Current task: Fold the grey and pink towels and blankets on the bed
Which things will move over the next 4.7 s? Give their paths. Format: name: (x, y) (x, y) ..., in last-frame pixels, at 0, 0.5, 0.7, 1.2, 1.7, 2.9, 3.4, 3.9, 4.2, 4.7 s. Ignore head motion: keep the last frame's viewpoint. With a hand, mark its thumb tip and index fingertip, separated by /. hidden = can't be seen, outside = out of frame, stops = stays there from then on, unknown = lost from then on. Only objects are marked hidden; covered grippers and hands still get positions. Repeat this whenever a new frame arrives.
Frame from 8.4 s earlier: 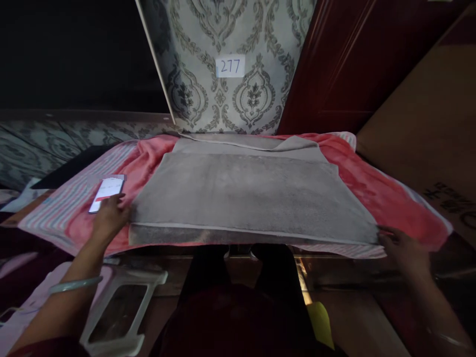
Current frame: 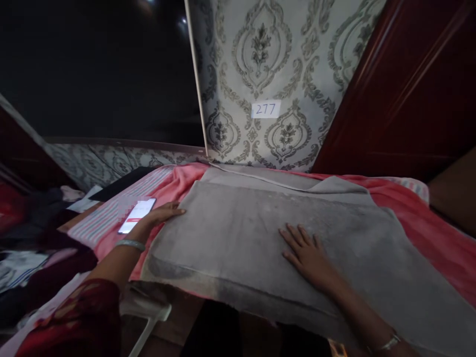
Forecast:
small grey towel: (286, 243) (282, 246) (304, 248) (295, 238) (294, 237) (284, 243) (278, 239) (246, 234) (240, 235) (245, 235)
left hand: (187, 211)/(183, 207) (234, 192)/(240, 178) (299, 237)/(303, 221) (237, 212)/(234, 203) unknown
right hand: (283, 251)/(277, 232) (285, 209)/(278, 205) (294, 213)/(278, 217) (295, 225)/(291, 216) (304, 230)/(299, 220) (273, 196)/(273, 185) (278, 189)/(278, 187) (224, 193)/(227, 186) (276, 201)/(276, 189) (331, 245)/(334, 245)

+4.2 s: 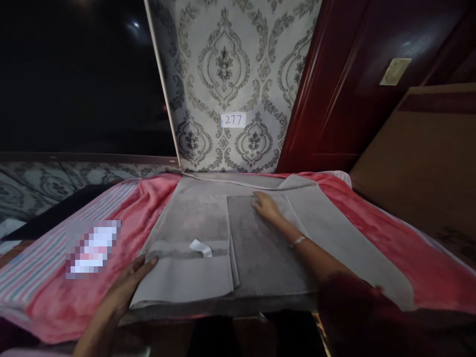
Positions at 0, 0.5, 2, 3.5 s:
small grey towel: (227, 243) (232, 242) (194, 249) (200, 245)
left hand: (158, 257)/(158, 257) (242, 269)/(238, 246) (230, 351)/(243, 333) (167, 240)/(159, 238)
right hand: (254, 204)/(253, 193) (303, 234)/(305, 234) (158, 249)/(157, 240) (222, 203)/(229, 197)

